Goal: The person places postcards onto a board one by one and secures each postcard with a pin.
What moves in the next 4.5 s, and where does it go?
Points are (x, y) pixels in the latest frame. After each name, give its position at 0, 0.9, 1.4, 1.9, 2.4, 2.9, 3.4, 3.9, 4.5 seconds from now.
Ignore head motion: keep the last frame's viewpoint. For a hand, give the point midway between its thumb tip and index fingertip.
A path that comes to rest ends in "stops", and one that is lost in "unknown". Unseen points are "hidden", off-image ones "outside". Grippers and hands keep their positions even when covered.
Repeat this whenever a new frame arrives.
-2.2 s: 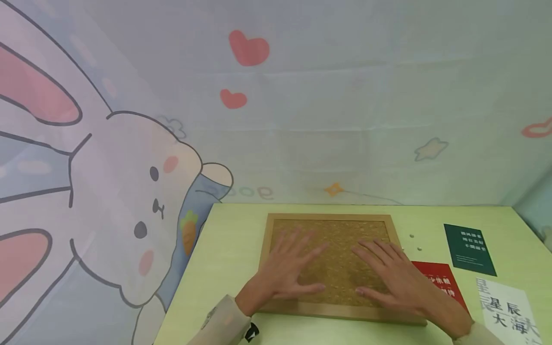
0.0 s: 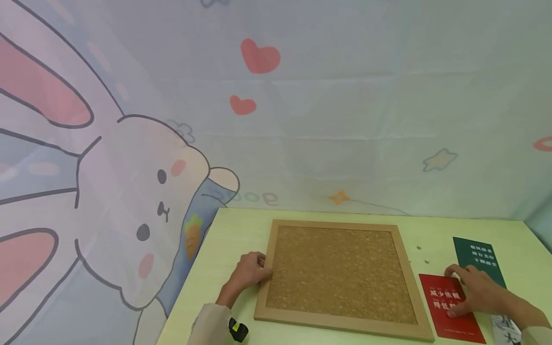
red postcard: hidden (452, 299) (450, 284) (417, 258) (365, 249) (323, 256) (299, 260) (293, 258) (289, 259)

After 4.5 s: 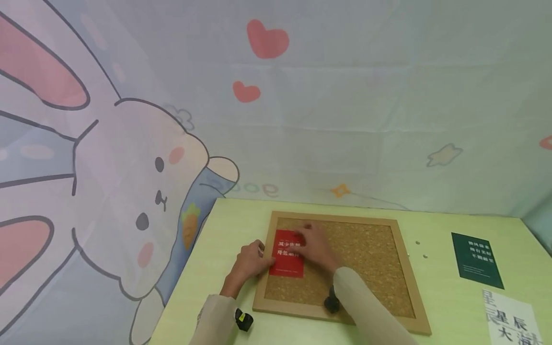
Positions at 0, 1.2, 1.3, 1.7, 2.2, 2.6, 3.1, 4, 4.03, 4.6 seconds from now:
small metal pin: (410, 255) (409, 253) (409, 254) (413, 254) (398, 229) (363, 219) (314, 225) (294, 234) stops
right hand: (289, 236) (399, 251) (399, 252) (402, 248) (388, 227) (355, 218) (310, 223) (290, 231) stops

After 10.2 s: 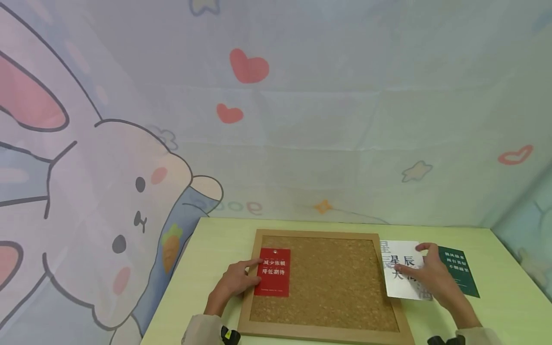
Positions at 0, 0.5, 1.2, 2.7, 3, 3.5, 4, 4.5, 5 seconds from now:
white postcard: (406, 270) (352, 264) (324, 271) (321, 274) stops
left hand: (261, 263) (261, 263) (261, 263) (261, 263) (261, 263) (302, 288) (316, 310) stops
right hand: (397, 250) (346, 247) (320, 255) (315, 260) (316, 260) (316, 260) (316, 258) (344, 250) (391, 257)

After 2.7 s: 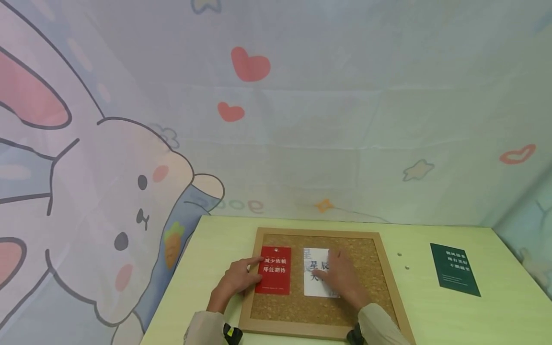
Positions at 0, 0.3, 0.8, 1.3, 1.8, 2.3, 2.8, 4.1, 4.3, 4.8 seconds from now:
small metal pin: (407, 267) (407, 267) (407, 267) (407, 267) (407, 267) (407, 269) (408, 271) (357, 249) (343, 250) (325, 252)
left hand: (262, 261) (261, 261) (302, 287) (317, 308) stops
right hand: (316, 259) (316, 259) (316, 258) (317, 257) (344, 249) (392, 256) (399, 265) (350, 246) (337, 246) (319, 249)

